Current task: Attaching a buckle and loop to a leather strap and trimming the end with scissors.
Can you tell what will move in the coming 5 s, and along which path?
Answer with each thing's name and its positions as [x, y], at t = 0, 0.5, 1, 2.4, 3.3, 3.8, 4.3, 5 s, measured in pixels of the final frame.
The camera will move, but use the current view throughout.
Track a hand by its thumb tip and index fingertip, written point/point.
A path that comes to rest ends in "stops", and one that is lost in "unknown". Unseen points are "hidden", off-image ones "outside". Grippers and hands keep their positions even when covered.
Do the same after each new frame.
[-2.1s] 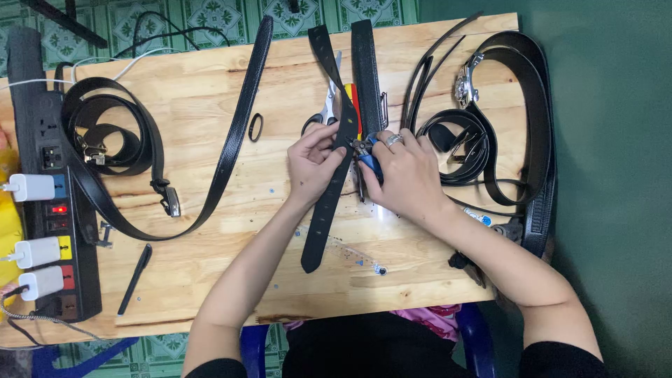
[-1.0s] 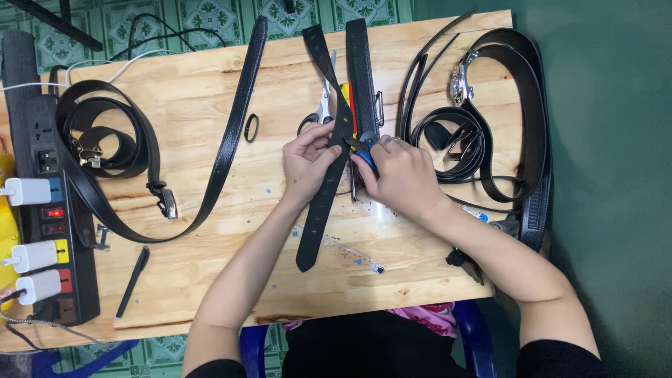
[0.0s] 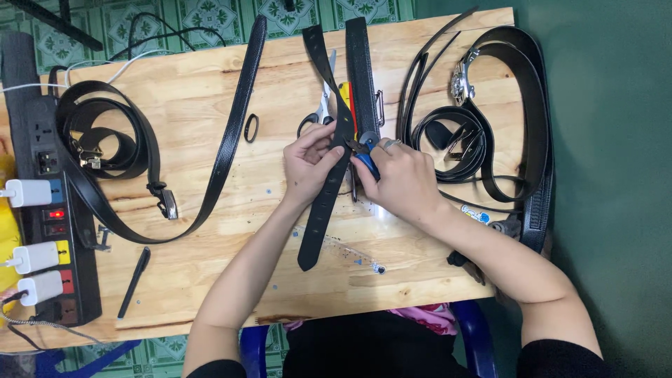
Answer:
blue-handled cutting pliers: [362, 155] [363, 159] [378, 134] [373, 140] stops
left hand: [343, 146]/[337, 119] [333, 141]/[327, 118] [330, 143]/[331, 128] [337, 137]/[338, 134] [338, 142]/[337, 135] stops
right hand: [355, 161]/[374, 164] [356, 162]/[376, 175] [367, 140]/[390, 142] [364, 147]/[387, 146] stops

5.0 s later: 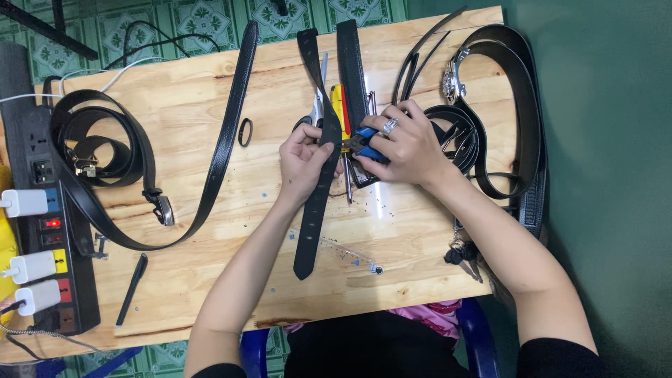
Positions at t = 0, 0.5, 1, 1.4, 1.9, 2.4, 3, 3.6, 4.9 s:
blue-handled cutting pliers: [362, 143] [363, 142] [363, 142] [363, 142] [363, 140] [361, 142] [368, 140] [357, 153] [376, 128]
left hand: [331, 146]/[329, 139] [329, 140]/[327, 139] [327, 136]/[326, 139] [318, 138]/[324, 142] [322, 140]/[329, 140] [328, 139]/[336, 137] [329, 138]/[338, 137] [322, 137]/[332, 133] [331, 144]/[333, 135]
right hand: [354, 152]/[378, 149] [353, 150]/[377, 148] [353, 149]/[377, 148] [352, 151]/[377, 148] [354, 147]/[377, 145] [352, 149]/[381, 148] [354, 144]/[384, 146] [348, 160]/[367, 157] [365, 129]/[384, 140]

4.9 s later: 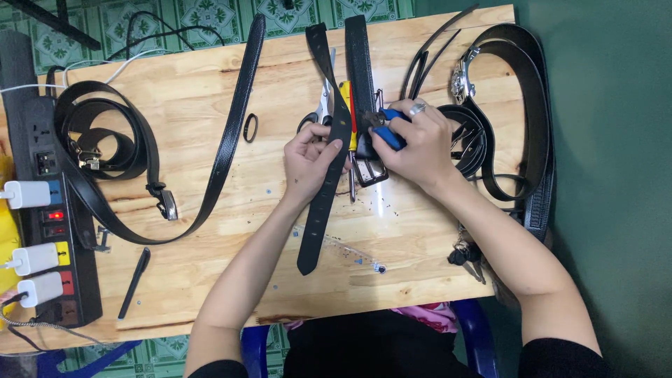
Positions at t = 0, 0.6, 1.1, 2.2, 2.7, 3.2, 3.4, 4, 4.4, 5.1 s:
black leather belt with punched holes: [340, 130] [354, 130] [343, 125] stops
blue-handled cutting pliers: [384, 126] [386, 125] [377, 138] [369, 155] [370, 143] stops
left hand: [339, 142]/[340, 132] [354, 150]/[350, 118] [340, 139]/[341, 128] [347, 142]/[345, 134] [335, 135]/[338, 132] [344, 135]/[340, 124] stops
right hand: [374, 127]/[392, 139] [373, 126]/[394, 139] [361, 142]/[383, 146] [357, 162]/[374, 158] [359, 147]/[379, 146] [359, 147]/[381, 148] [361, 149]/[381, 151] [361, 149]/[382, 149] [361, 146]/[382, 146] [359, 144]/[383, 147]

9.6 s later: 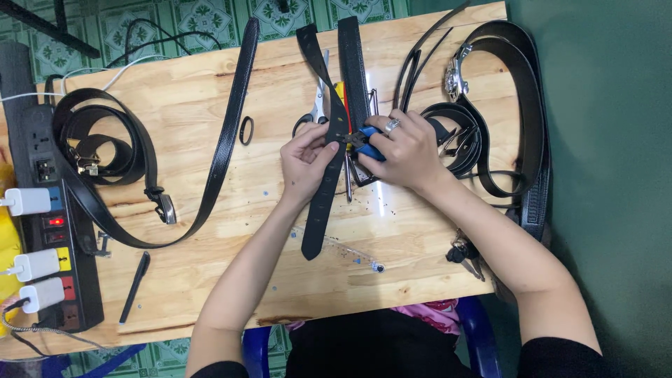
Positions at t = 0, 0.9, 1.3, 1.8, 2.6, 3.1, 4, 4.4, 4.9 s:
black leather belt with punched holes: [337, 128] [337, 129] [337, 128] [337, 129] [338, 128] [341, 128] [345, 126] [345, 135] [373, 135]
blue-handled cutting pliers: [365, 141] [364, 143] [368, 138] [366, 143] [365, 146] [365, 145] [365, 140] [379, 114] [384, 116]
left hand: [338, 141]/[334, 121] [336, 142]/[330, 120] [334, 141]/[327, 120] [336, 142]/[329, 120] [338, 142]/[332, 119] [336, 143]/[319, 108] [340, 147]/[337, 123] [345, 171]/[344, 131] [352, 228]/[372, 199]
right hand: [353, 144]/[376, 147] [353, 148]/[374, 149] [357, 140]/[378, 143] [354, 147]/[382, 151] [353, 149]/[378, 150] [352, 147]/[376, 148] [355, 142]/[374, 145] [379, 128]/[385, 117] [381, 125]/[386, 108]

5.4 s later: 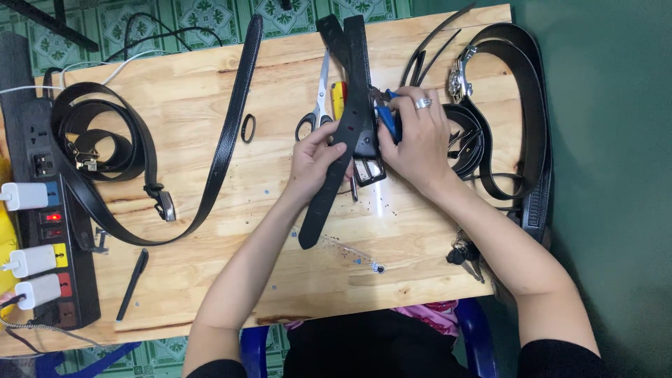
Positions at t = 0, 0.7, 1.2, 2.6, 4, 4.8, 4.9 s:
black leather belt with punched holes: [351, 124] [338, 125] stops
blue-handled cutting pliers: [385, 112] [362, 148] stops
left hand: [344, 148]/[346, 123] [333, 138]/[333, 114] [324, 137]/[330, 113] [332, 136]/[325, 109] stops
right hand: [383, 119]/[391, 111] [353, 151]/[356, 131] [352, 154]/[350, 131] [352, 150]/[351, 127] [353, 147]/[358, 129] stops

